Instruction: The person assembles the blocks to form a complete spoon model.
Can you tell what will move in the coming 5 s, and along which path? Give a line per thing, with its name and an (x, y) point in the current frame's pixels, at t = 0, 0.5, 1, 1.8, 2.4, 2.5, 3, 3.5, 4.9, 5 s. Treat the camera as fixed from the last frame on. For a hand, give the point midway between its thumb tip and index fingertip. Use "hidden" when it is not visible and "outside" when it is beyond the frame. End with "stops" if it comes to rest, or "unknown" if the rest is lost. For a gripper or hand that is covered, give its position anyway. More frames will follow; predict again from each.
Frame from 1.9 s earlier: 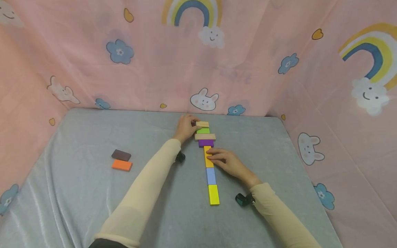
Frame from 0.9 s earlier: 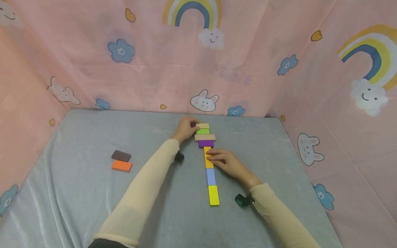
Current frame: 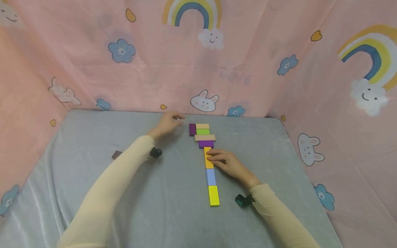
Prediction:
dark brown block: (117, 154) (117, 154) (117, 154) (121, 156) (122, 155) (122, 154) (133, 143) (160, 136) (214, 127) (213, 127)
left hand: (189, 120) (155, 130) (131, 144) (128, 155) (129, 154) (129, 153) (141, 142) (168, 136) (219, 125) (219, 125)

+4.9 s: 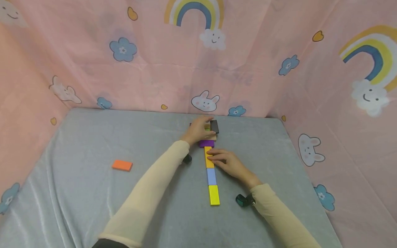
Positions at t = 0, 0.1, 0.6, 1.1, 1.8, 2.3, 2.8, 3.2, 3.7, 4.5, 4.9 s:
left hand: (219, 125) (219, 125) (219, 125) (218, 126) (218, 127) (218, 127) (213, 124) (197, 124) (157, 141) (127, 163) (127, 165)

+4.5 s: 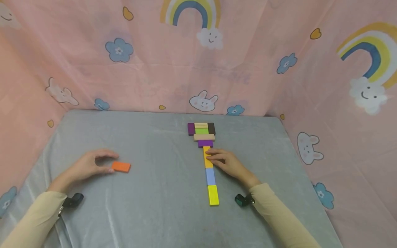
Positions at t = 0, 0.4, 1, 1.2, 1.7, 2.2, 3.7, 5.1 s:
orange block: (121, 167) (121, 167) (123, 165) (123, 165) (126, 161) (142, 149) (200, 118) (201, 120)
left hand: (125, 164) (125, 166) (126, 165) (126, 164) (128, 160) (143, 149) (201, 118) (201, 120)

